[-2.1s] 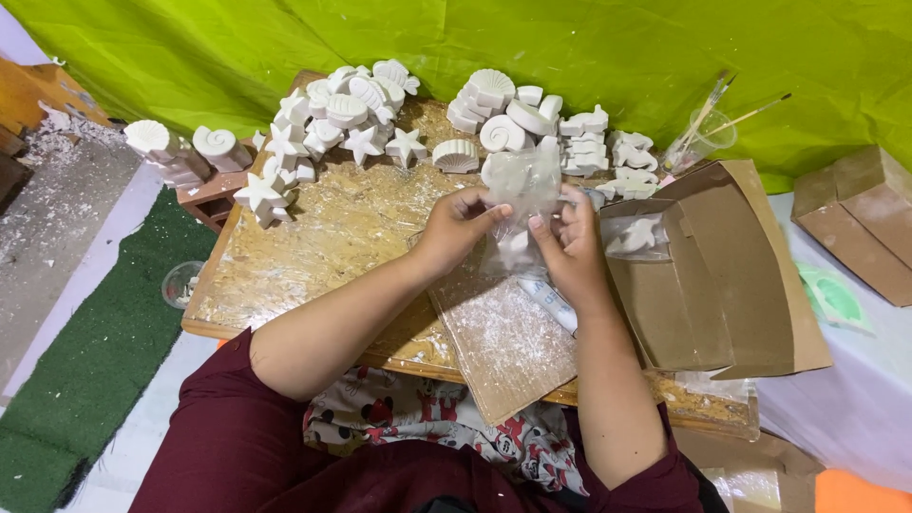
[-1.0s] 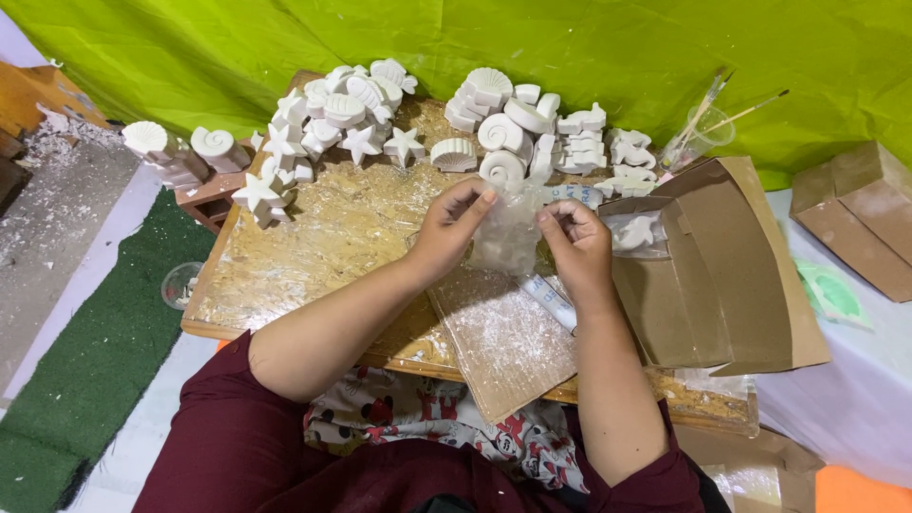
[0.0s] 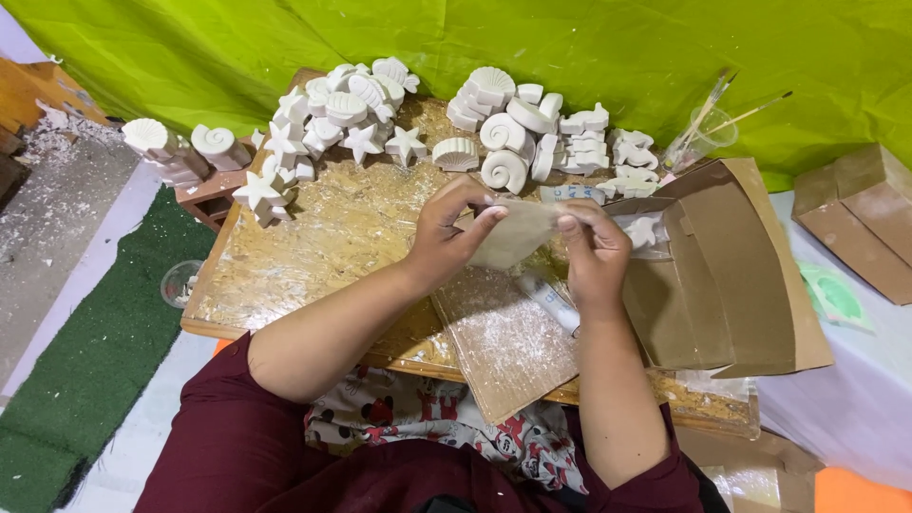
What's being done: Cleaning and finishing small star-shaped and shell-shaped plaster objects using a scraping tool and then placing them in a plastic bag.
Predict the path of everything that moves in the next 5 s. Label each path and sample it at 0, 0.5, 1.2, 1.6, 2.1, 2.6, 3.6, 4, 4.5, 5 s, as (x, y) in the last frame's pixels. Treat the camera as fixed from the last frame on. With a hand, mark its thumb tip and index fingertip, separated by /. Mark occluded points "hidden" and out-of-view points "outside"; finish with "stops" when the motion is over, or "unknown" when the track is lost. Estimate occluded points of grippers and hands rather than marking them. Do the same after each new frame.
clear plastic bag with plaster star: (516, 232) (524, 232) (538, 238) (517, 301) (499, 304) (495, 305) (497, 299) (494, 303) (496, 317) (497, 319)
left hand: (507, 211)/(497, 207) (507, 210)/(510, 208) (502, 230)/(511, 208) (474, 274)/(495, 273) (460, 336)/(468, 333) (467, 324)/(469, 288) (484, 338)/(472, 320) (458, 339)/(466, 305) (465, 331)/(464, 327) (460, 330)/(465, 315)
right hand: (563, 218)/(559, 213) (570, 221)/(574, 185) (517, 239)/(510, 227) (513, 296)/(498, 278) (507, 358)/(514, 363) (525, 331)/(534, 320) (491, 353)/(488, 339) (512, 342)/(505, 327) (528, 338)/(524, 343) (496, 356)/(489, 351)

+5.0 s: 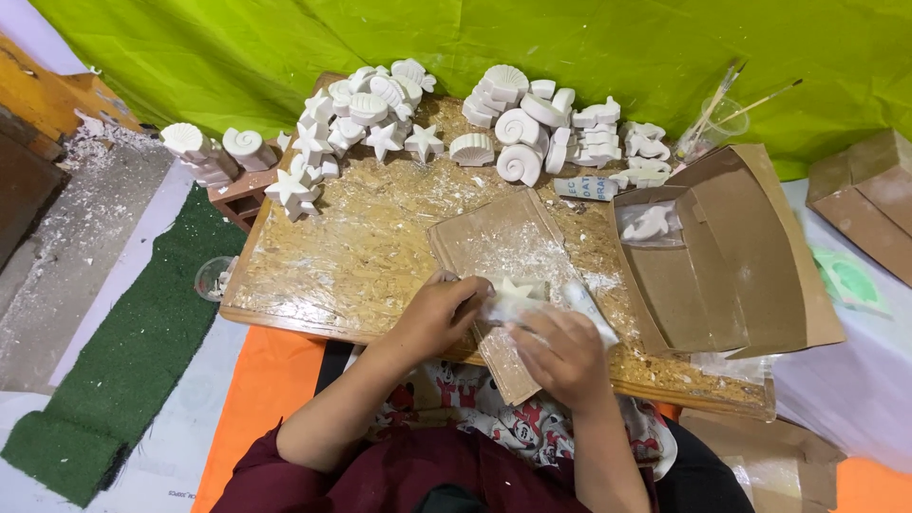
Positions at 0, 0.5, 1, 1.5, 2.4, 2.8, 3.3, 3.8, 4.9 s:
clear plastic bag with plaster star: (514, 301) (509, 300) (507, 300) (499, 290) (665, 260) stops
white plaster seahorse: (368, 108) (368, 108) (368, 108) (368, 108) (368, 108) (368, 108) (368, 108) (368, 108) (350, 98)
open brown cardboard box: (720, 254) (720, 254) (720, 254) (720, 254) (720, 254) (720, 254) (720, 254) (697, 262) (710, 256)
left hand: (480, 311)/(484, 297) (476, 315)/(493, 298) (491, 320)/(500, 291) (490, 310)/(495, 284) (495, 317)/(497, 293) (500, 319)/(497, 293) (500, 318)/(497, 288) (500, 318)/(497, 290) (373, 122)/(363, 91)
right hand: (515, 335)/(508, 329) (504, 329)/(501, 313) (505, 330)/(508, 297) (512, 306)/(509, 284) (665, 264)/(686, 259) (698, 258)/(706, 240) (702, 366)/(863, 384) (660, 341)/(801, 350) (733, 344)/(820, 351)

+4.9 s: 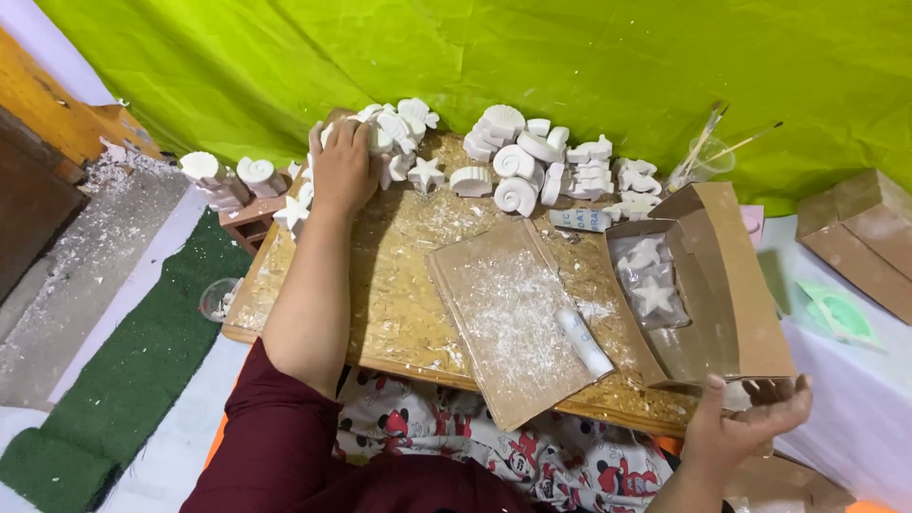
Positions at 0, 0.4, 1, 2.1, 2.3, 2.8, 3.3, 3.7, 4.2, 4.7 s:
white plaster seahorse: (358, 134) (371, 128) (529, 268) (529, 300) (528, 301) (524, 302) (523, 303) (521, 304) (523, 288) (498, 226)
blue and white scraping tool: (584, 343) (584, 343) (586, 328) (557, 326) (569, 320) (564, 319) (561, 320) (563, 320) (573, 301) (538, 212)
left hand: (378, 156)/(370, 128) (395, 128)/(385, 103) (519, 239)/(554, 241) (528, 277)/(549, 287) (531, 271)/(558, 296) (527, 263)/(552, 301) (526, 256)/(553, 297) (524, 263)/(549, 302) (525, 250)/(546, 304) (475, 200)/(511, 197)
right hand: (720, 375)/(804, 384) (671, 410)/(681, 407) (571, 349)/(588, 319) (551, 342)/(538, 322) (557, 335)/(553, 311) (556, 338)/(548, 310) (550, 338)/(543, 311) (554, 337)/(547, 309) (562, 321)/(554, 289) (532, 238)/(521, 217)

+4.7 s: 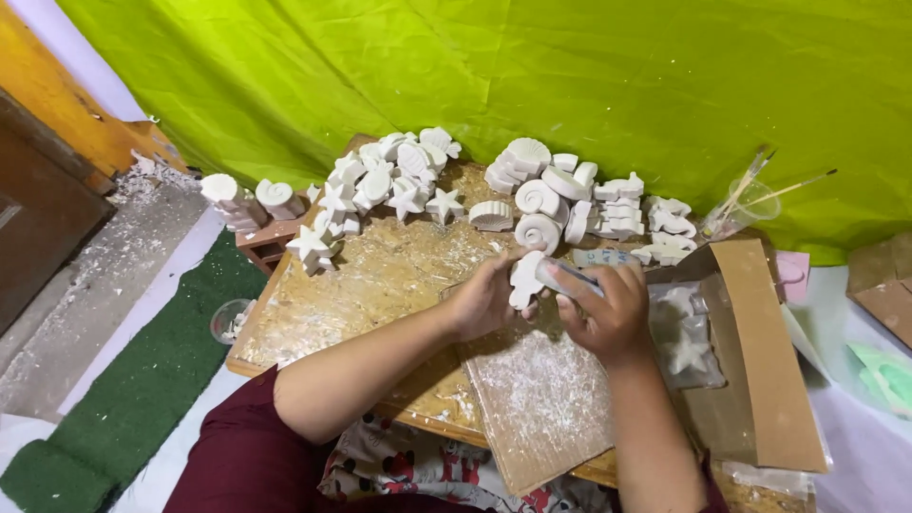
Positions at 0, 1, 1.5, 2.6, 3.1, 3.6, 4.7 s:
white plaster seahorse: (527, 279) (532, 285) (532, 284) (542, 310) (548, 300) stops
blue and white scraping tool: (574, 275) (573, 283) (553, 305) (586, 282) (589, 281) (576, 289) (567, 301)
left hand: (505, 248)/(542, 248) (511, 256)/(545, 250) (505, 254)/(546, 249) (522, 277)/(562, 289) (539, 285)/(563, 266) (539, 286)/(567, 278) (535, 286)/(561, 262)
right hand: (563, 298)/(553, 273) (566, 302)/(554, 285) (550, 320)/(540, 318) (580, 297)/(564, 284) (585, 295)/(567, 281) (569, 305)/(555, 290) (559, 315)/(546, 297)

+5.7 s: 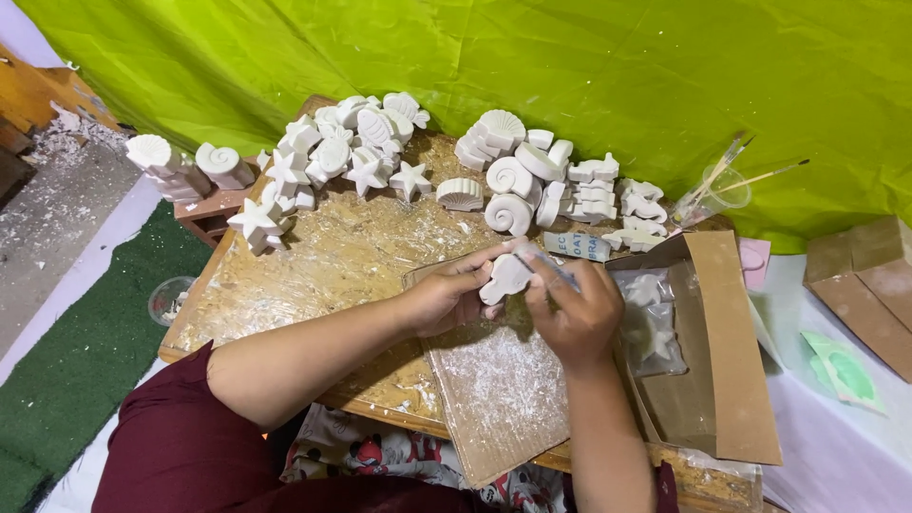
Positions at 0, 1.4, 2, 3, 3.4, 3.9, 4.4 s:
white plaster seahorse: (506, 278) (503, 280) (493, 272) (509, 291) (499, 253) (491, 257) (488, 262)
left hand: (487, 265)/(512, 242) (487, 264)/(525, 250) (478, 255)/(515, 245) (497, 275)/(523, 255) (492, 261)/(509, 212) (484, 278)/(486, 225) (497, 291)/(489, 240)
right hand: (542, 283)/(529, 265) (557, 273)/(544, 257) (551, 285)/(535, 271) (552, 284)/(533, 265) (543, 285)/(531, 271) (530, 300)/(519, 282) (537, 292)/(524, 274)

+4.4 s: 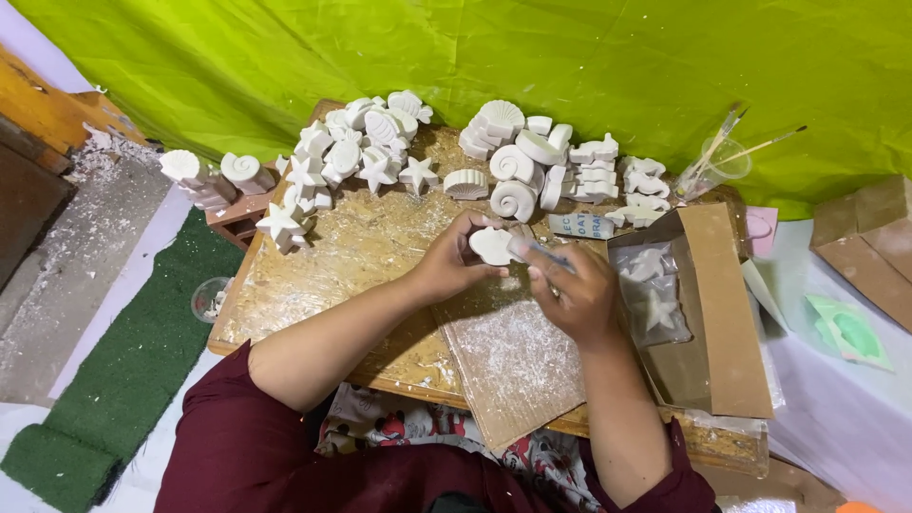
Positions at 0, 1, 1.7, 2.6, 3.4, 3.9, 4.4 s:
blue and white scraping tool: (544, 255) (558, 245) (538, 253) (552, 245) (520, 268) (523, 263) (527, 255)
left hand: (504, 273)/(494, 226) (492, 273)/(474, 235) (491, 272)/(480, 238) (487, 269)/(469, 239) (491, 268)/(475, 237) (501, 268)/(482, 232) (502, 275)/(492, 211)
right hand: (539, 272)/(527, 255) (551, 260)/(537, 239) (533, 269)/(522, 254) (549, 261)/(534, 244) (512, 284)/(505, 271) (516, 280)/(505, 264) (517, 272)/(505, 252)

